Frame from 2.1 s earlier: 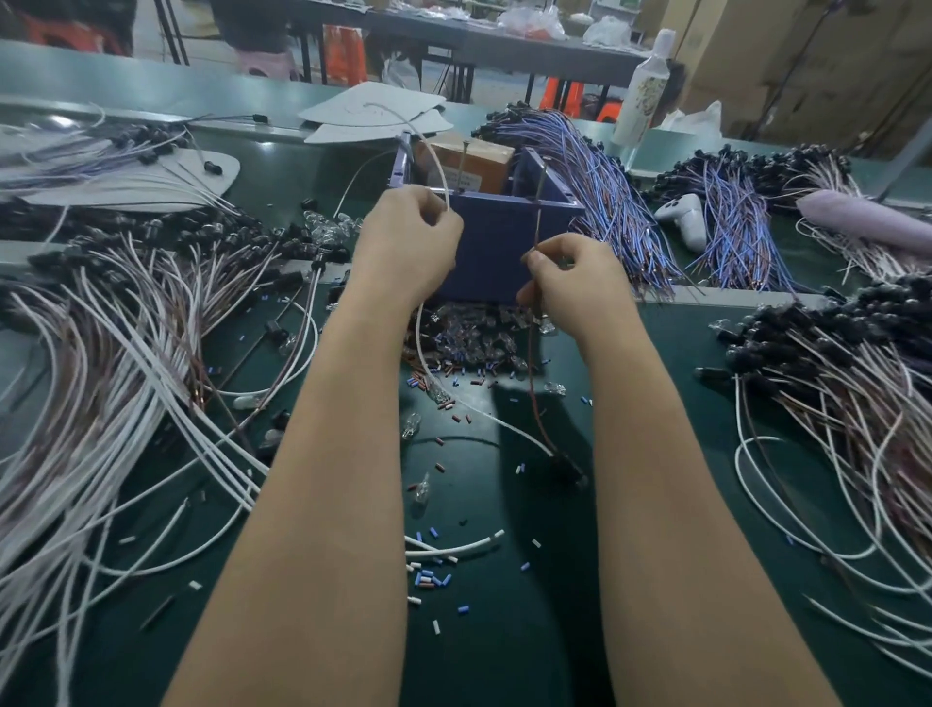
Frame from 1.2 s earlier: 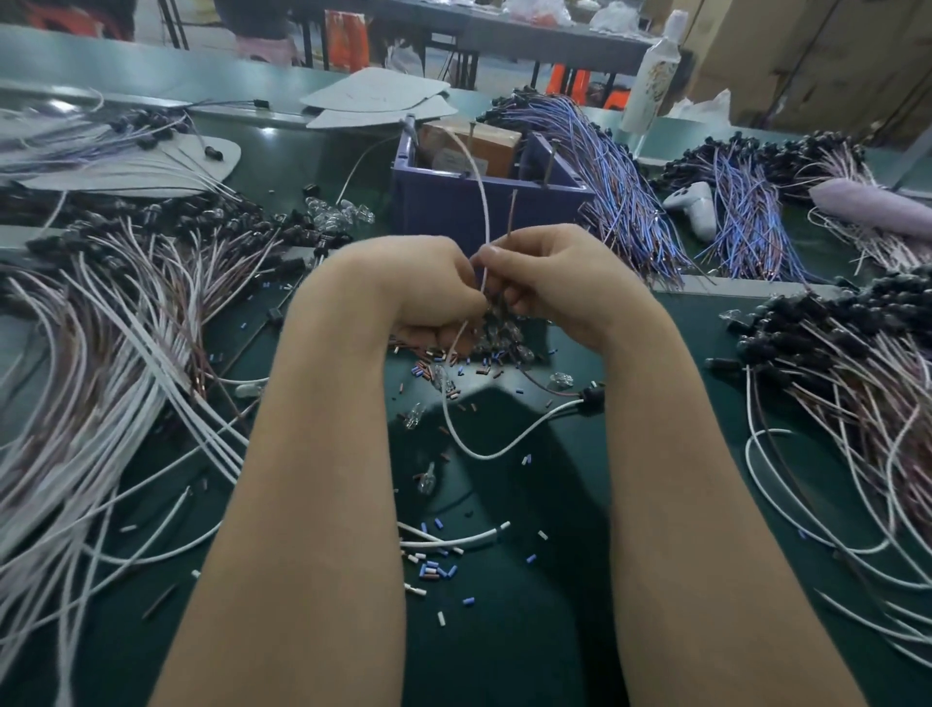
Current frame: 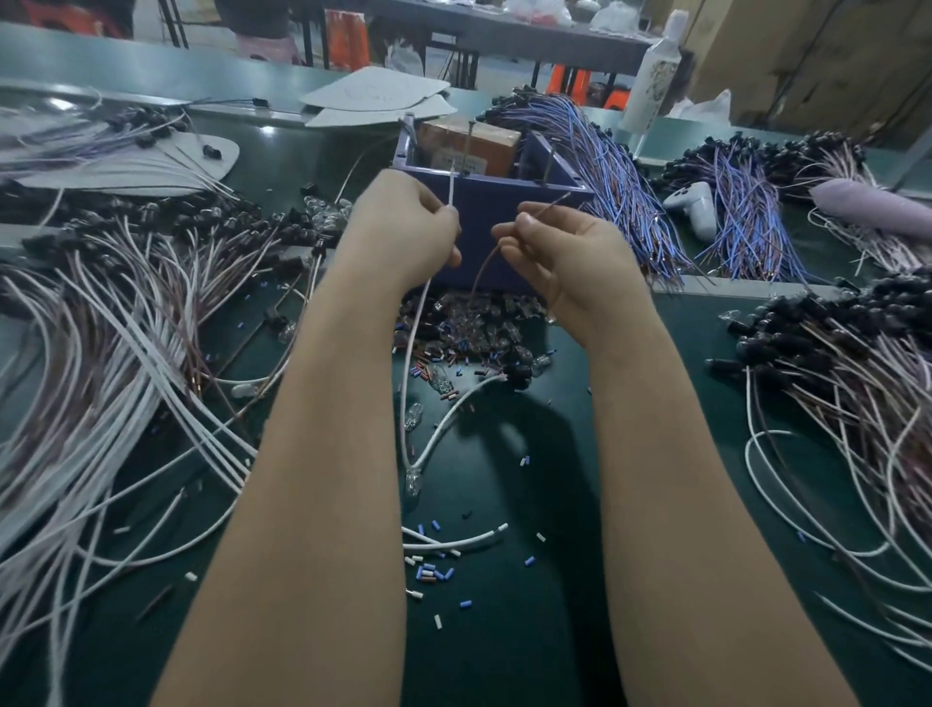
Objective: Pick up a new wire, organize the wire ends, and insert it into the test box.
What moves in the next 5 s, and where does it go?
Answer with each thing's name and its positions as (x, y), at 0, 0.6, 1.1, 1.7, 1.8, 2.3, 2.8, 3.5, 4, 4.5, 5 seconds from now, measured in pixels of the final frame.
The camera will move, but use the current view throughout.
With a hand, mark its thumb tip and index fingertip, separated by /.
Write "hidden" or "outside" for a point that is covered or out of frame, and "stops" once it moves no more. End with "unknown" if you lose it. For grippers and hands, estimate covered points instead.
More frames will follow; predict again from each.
white and brown wire with black bulb socket: (444, 394) (456, 369) (476, 389) (458, 375) (456, 375) (452, 376) (449, 380) (461, 400) stops
left hand: (444, 208)/(462, 236) (438, 207)/(451, 202) (464, 210)/(483, 220) (471, 188)/(475, 197) (471, 190)/(473, 200) (445, 180)/(463, 214) (466, 202)/(458, 218) (536, 274)/(526, 290) (533, 281)/(525, 295) (537, 290)/(523, 303) (525, 270)/(514, 293)
right hand: (518, 221)/(515, 216) (545, 217)/(535, 204) (502, 244)/(489, 247) (469, 266)/(460, 278) (468, 272)/(460, 284) (473, 275)/(465, 286) (476, 282)/(466, 294) (525, 228)/(515, 239) (518, 234)/(513, 247) (525, 226)/(517, 234) (539, 224)/(538, 237)

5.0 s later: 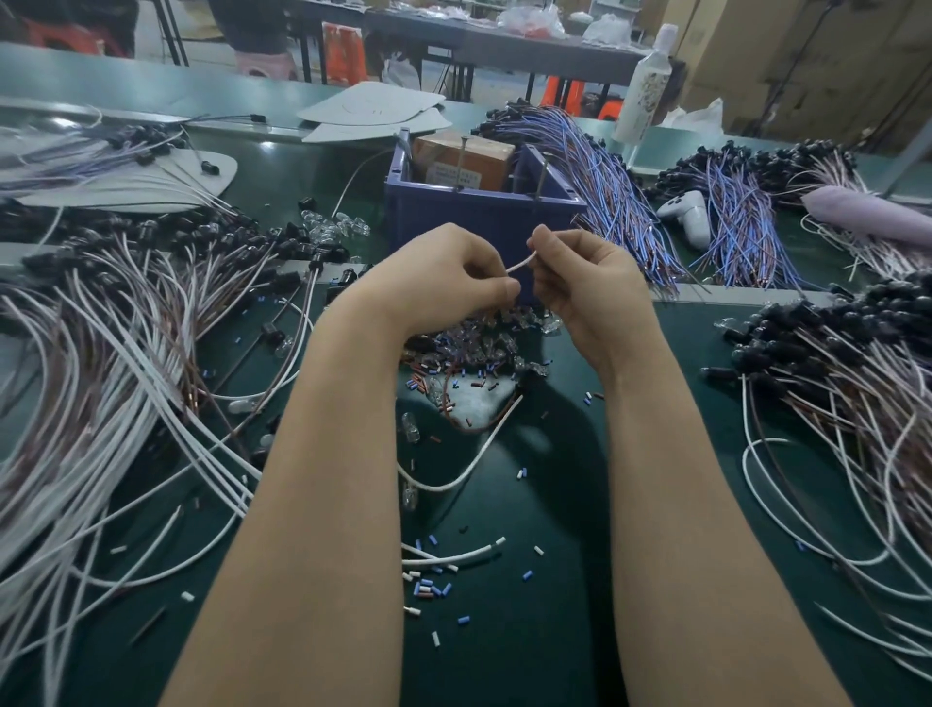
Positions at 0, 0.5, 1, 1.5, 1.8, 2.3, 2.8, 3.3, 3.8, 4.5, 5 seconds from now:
white and brown wire with black bulb socket: (463, 411) (468, 410) (467, 408) (468, 407) (468, 409) (471, 405) (479, 392) (480, 389) (460, 342) (456, 350) (440, 380)
left hand: (520, 281)/(510, 303) (517, 260)/(514, 282) (512, 262)/(510, 282) (520, 270)/(519, 294) (517, 265)/(518, 292) (477, 220)/(476, 238) (470, 205)/(479, 217) (464, 201)/(470, 212) (435, 129)/(474, 109) (444, 207)/(458, 234) (369, 229)/(372, 231)
right hand: (533, 235)/(533, 248) (554, 218)/(539, 241) (502, 250)/(499, 247) (513, 250)/(513, 254) (510, 245)/(506, 254) (491, 245)/(469, 256) (468, 242)/(447, 260) (464, 256)/(443, 274) (455, 241)/(440, 242) (492, 212)/(477, 211) (544, 233)/(548, 229)

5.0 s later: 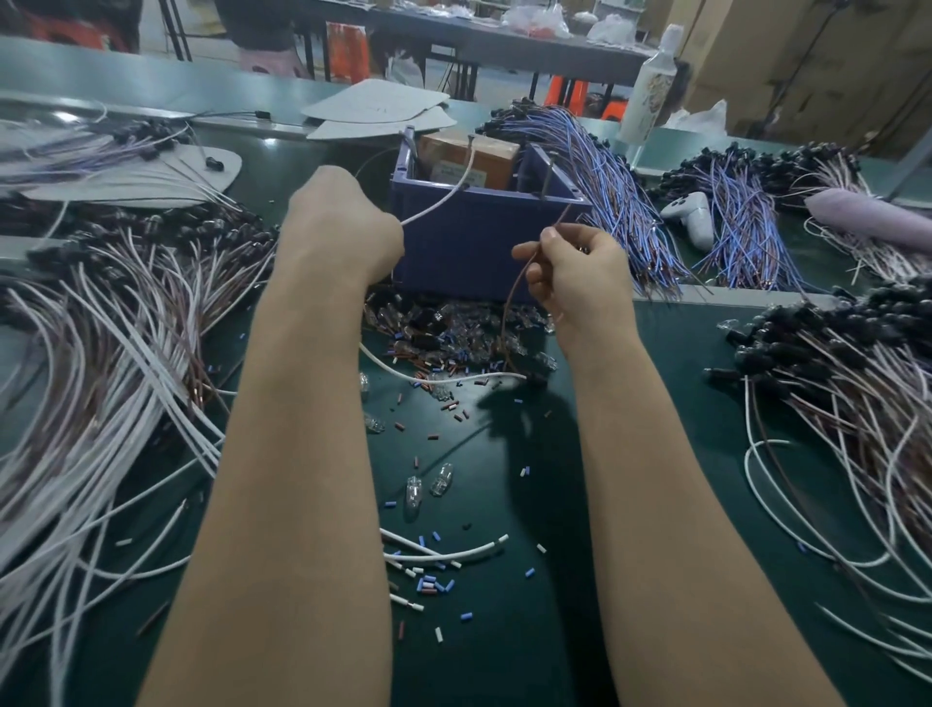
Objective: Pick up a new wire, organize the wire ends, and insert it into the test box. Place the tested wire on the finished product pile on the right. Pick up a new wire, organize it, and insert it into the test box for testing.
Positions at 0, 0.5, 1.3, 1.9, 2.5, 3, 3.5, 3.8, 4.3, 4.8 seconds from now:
white and brown wire with black bulb socket: (444, 379) (438, 383) (432, 384) (426, 388) (777, 125) outside (879, 355) hidden hidden hidden
white and brown wire with black bulb socket: hidden hidden hidden hidden hidden hidden hidden hidden (184, 260) (405, 114)
left hand: (375, 227)/(378, 229) (351, 243)/(351, 250) (329, 229)/(343, 247) (321, 248)/(319, 243) outside/(816, 79) outside (840, 316)/(840, 318) (478, 190)/(485, 177) (171, 227)/(190, 220) (398, 124)/(441, 148)
right hand: (550, 233)/(554, 229) (535, 241)/(536, 234) (532, 239)/(532, 231) (485, 419)/(508, 406) (901, 61)/(784, 80) outside (917, 345)/(901, 350) (482, 314)/(466, 315) (290, 318)/(310, 323) (434, 170)/(436, 148)

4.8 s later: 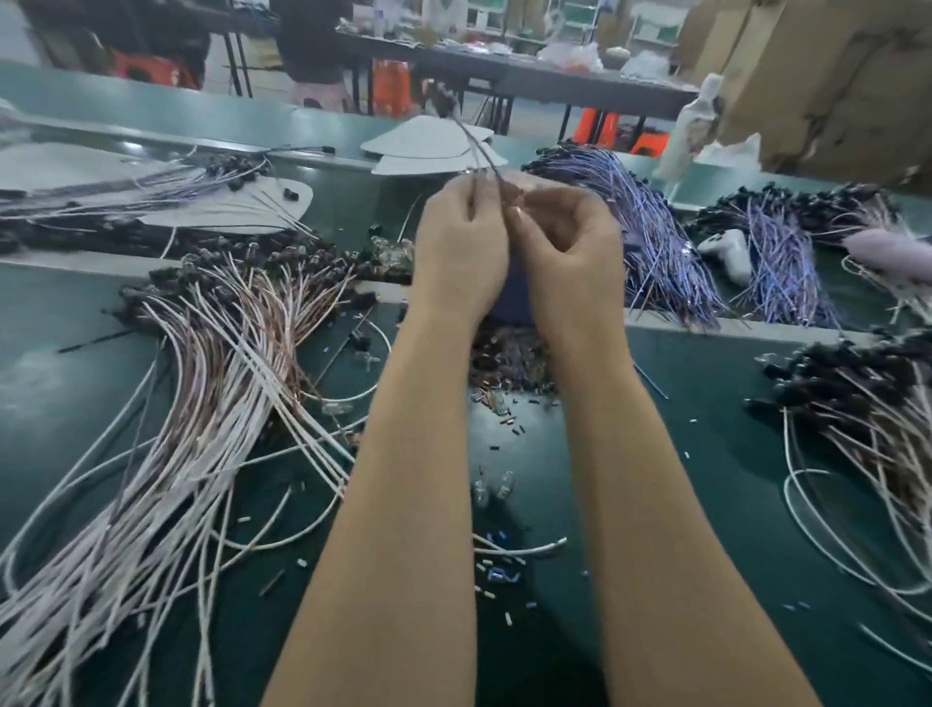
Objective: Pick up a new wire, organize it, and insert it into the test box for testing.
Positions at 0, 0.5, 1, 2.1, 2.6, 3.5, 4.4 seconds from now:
white and brown wire with black bulb socket: (489, 168) (607, 295) (593, 276) (682, 251) (655, 274) (612, 334) (644, 332)
left hand: (481, 176)/(515, 195) (545, 297)/(548, 327) (497, 249)/(515, 266) (561, 277)/(573, 308) (561, 298)/(571, 324) (537, 286)/(541, 311) (629, 291)/(633, 294)
right hand: (511, 215)/(515, 197) (660, 264)/(646, 269) (597, 300)/(599, 307) (639, 257)/(645, 264) (588, 248)/(569, 259) (562, 303)/(551, 319) (615, 227)/(605, 235)

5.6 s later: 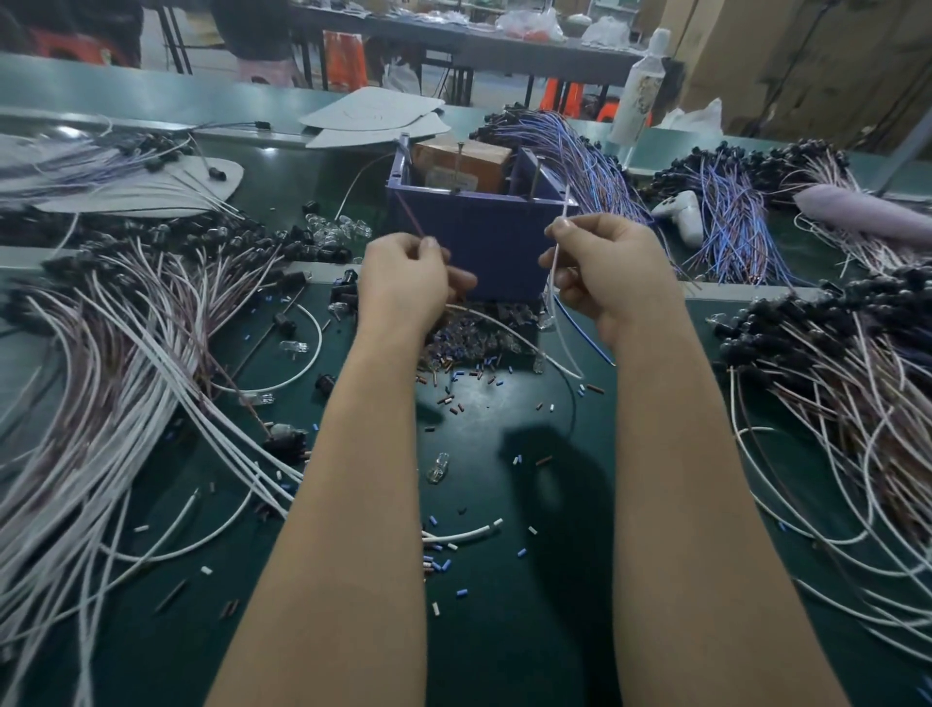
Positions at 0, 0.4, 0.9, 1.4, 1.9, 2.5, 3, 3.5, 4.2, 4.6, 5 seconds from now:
white and brown wire with black bulb socket: (517, 335) (511, 353) (548, 390) (541, 393) (573, 355) (532, 278) (498, 403) (507, 410) (528, 417) (533, 407) (521, 411)
left hand: (425, 237)/(448, 255) (415, 246)/(433, 258) (447, 253)/(456, 260) (458, 275)/(471, 291) (490, 316)/(496, 336) (480, 314)/(486, 338) (449, 248)/(454, 260) (457, 234)/(455, 222) (482, 261)/(484, 223) (471, 248)/(468, 211) (463, 246)/(456, 208)
right hand: (554, 222)/(551, 232) (547, 253)/(536, 241) (530, 313)/(532, 330) (498, 374)/(511, 365) (505, 320)/(505, 325) (620, 84)/(563, 138) (563, 257)/(547, 240) (532, 260)/(513, 280) (556, 270)/(536, 271) (571, 255)/(546, 275) (563, 238)/(552, 245)

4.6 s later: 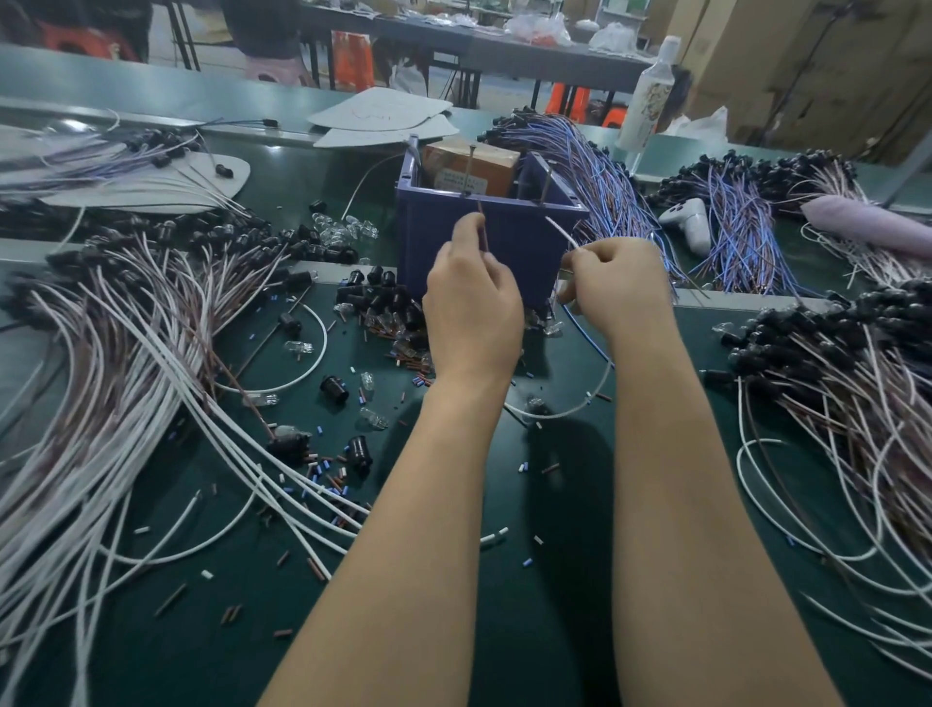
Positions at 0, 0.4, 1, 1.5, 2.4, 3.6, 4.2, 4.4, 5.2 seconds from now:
white and brown wire with black bulb socket: (542, 414) (529, 418) (525, 419) (521, 419) (512, 415) (485, 398) (476, 397) (516, 368) (525, 370)
left hand: (483, 252)/(481, 215) (475, 250)/(468, 212) (475, 254)/(466, 211) (469, 249)/(460, 208) (444, 287)/(432, 297) (537, 288)/(536, 306) (514, 240)/(515, 226) (511, 249)/(511, 224) (523, 263)/(535, 236)
right hand: (583, 262)/(557, 281) (575, 245)/(565, 251) (552, 251)/(538, 248) (550, 252)/(535, 251) (615, 185)/(585, 226) (514, 265)/(516, 281) (525, 307)/(526, 309) (515, 324)/(504, 318) (520, 264)/(512, 256)

